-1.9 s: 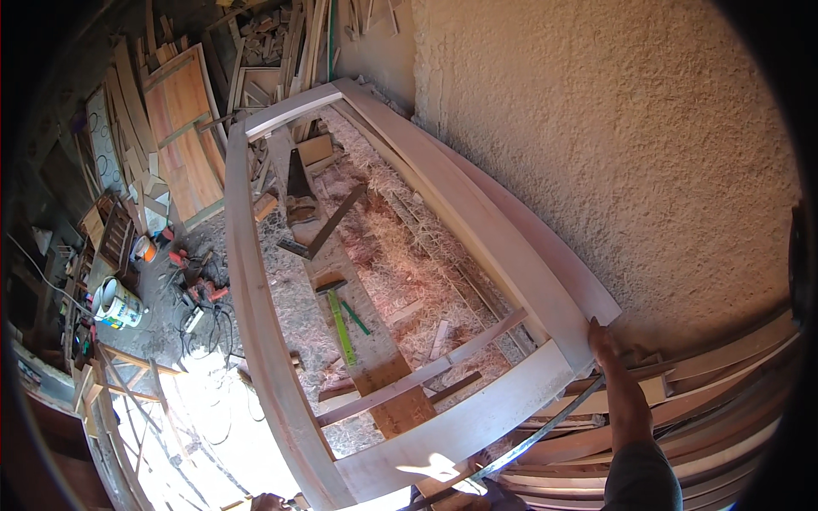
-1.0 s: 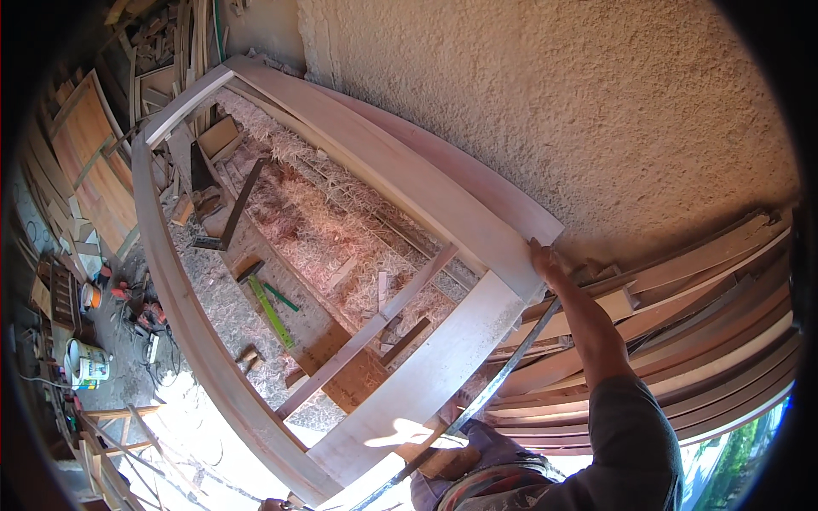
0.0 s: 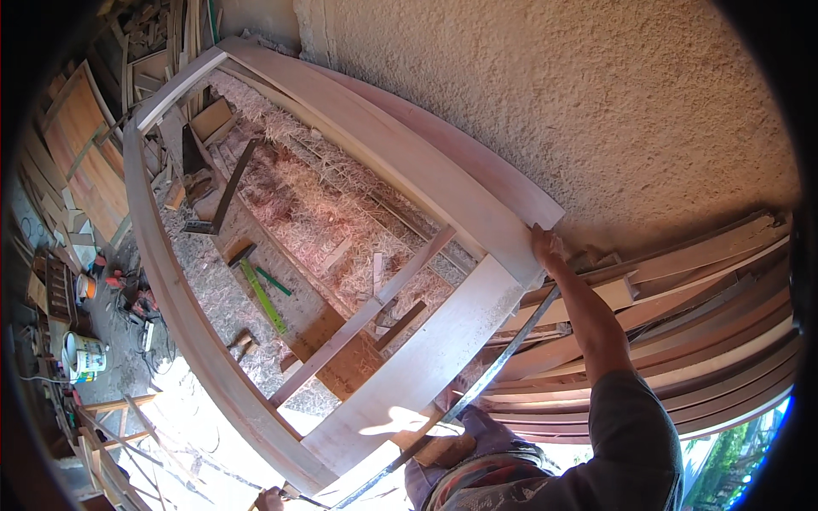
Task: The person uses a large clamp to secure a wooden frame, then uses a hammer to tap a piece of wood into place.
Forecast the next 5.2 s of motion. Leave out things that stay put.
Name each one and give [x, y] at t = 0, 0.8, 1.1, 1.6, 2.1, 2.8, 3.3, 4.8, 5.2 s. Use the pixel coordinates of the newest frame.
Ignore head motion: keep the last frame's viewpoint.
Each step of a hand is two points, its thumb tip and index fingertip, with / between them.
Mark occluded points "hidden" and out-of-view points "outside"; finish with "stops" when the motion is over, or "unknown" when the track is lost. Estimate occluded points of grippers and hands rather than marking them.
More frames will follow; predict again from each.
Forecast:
long steel bar clamp with wooden handle: [447, 418] [429, 442] [433, 439] [434, 446] [430, 441] [376, 467] [401, 454] [397, 458] [395, 462]
left hand: [280, 489]/[279, 490] [293, 496]/[289, 493] [302, 500]/[293, 496] [289, 489]/[289, 492] [291, 492]/[288, 494] [291, 492]/[285, 489] [300, 503]/[302, 502] [295, 506]/[302, 505] [298, 498]/[298, 492]
right hand: [533, 223]/[537, 232] [556, 212]/[555, 213] [558, 200]/[559, 200] [562, 203]/[564, 200] [557, 215]/[564, 201] [426, 491]/[425, 475] [307, 496]/[308, 492] [293, 498]/[292, 489] [287, 492]/[270, 477]

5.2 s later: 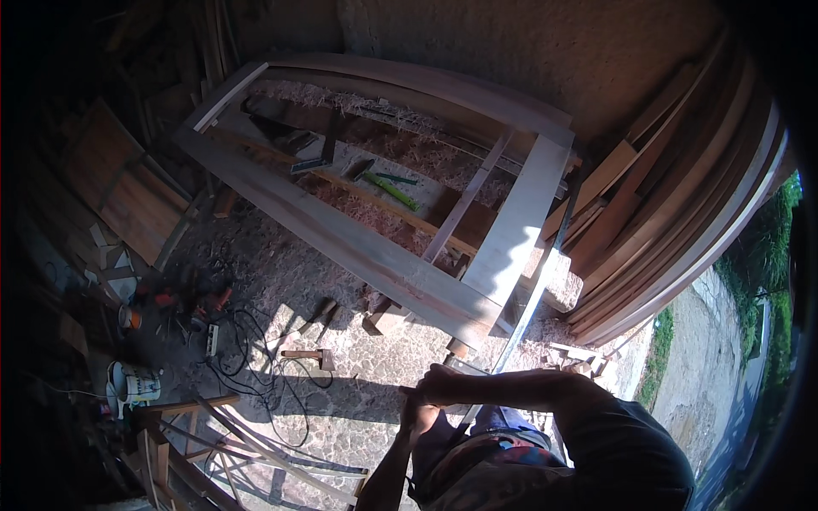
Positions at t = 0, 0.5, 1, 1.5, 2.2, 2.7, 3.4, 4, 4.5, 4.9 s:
hammer with green handle: [386, 187] [386, 187] [386, 187] [386, 187] [386, 187] [386, 187] [386, 187] [378, 179] [396, 316] [389, 349]
left hand: [441, 403]/[438, 398] [435, 397]/[431, 388] [437, 400]/[431, 395] [439, 394]/[438, 388] [445, 405]/[448, 400] [447, 402]/[446, 391] [386, 240]/[380, 237] [380, 242]/[368, 247] [394, 246]/[379, 250] [394, 243]/[378, 245]
right hand: [429, 400]/[405, 391] [424, 397]/[404, 388] [424, 398]/[407, 385] [421, 396]/[403, 385] [432, 396]/[431, 389] [429, 394]/[422, 386] [403, 231]/[401, 210] [385, 204]/[389, 197] [368, 339]/[367, 333] [386, 350]/[385, 345]

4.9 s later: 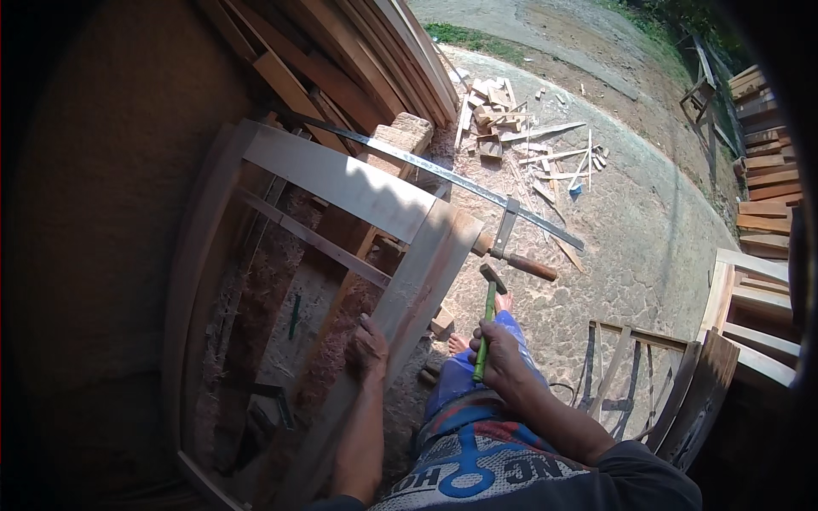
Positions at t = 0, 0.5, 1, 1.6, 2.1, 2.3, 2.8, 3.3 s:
hammer with green handle: [488, 319] [468, 309] [487, 316] [560, 302] [550, 321] [550, 324] [555, 321] [554, 319]
left hand: [366, 319]/[368, 334] [366, 318]/[369, 335] [364, 319]/[368, 334] [405, 245]/[391, 258] [363, 238]/[358, 264] [350, 233]/[348, 257] [281, 244]/[286, 253] [263, 234]/[266, 238]
right hand: [485, 321]/[480, 322] [474, 306]/[473, 316] [479, 314]/[482, 324] [552, 303]/[552, 309] [545, 324]/[541, 330] [546, 330]/[539, 333] [549, 330]/[540, 326] [550, 330]/[543, 322]

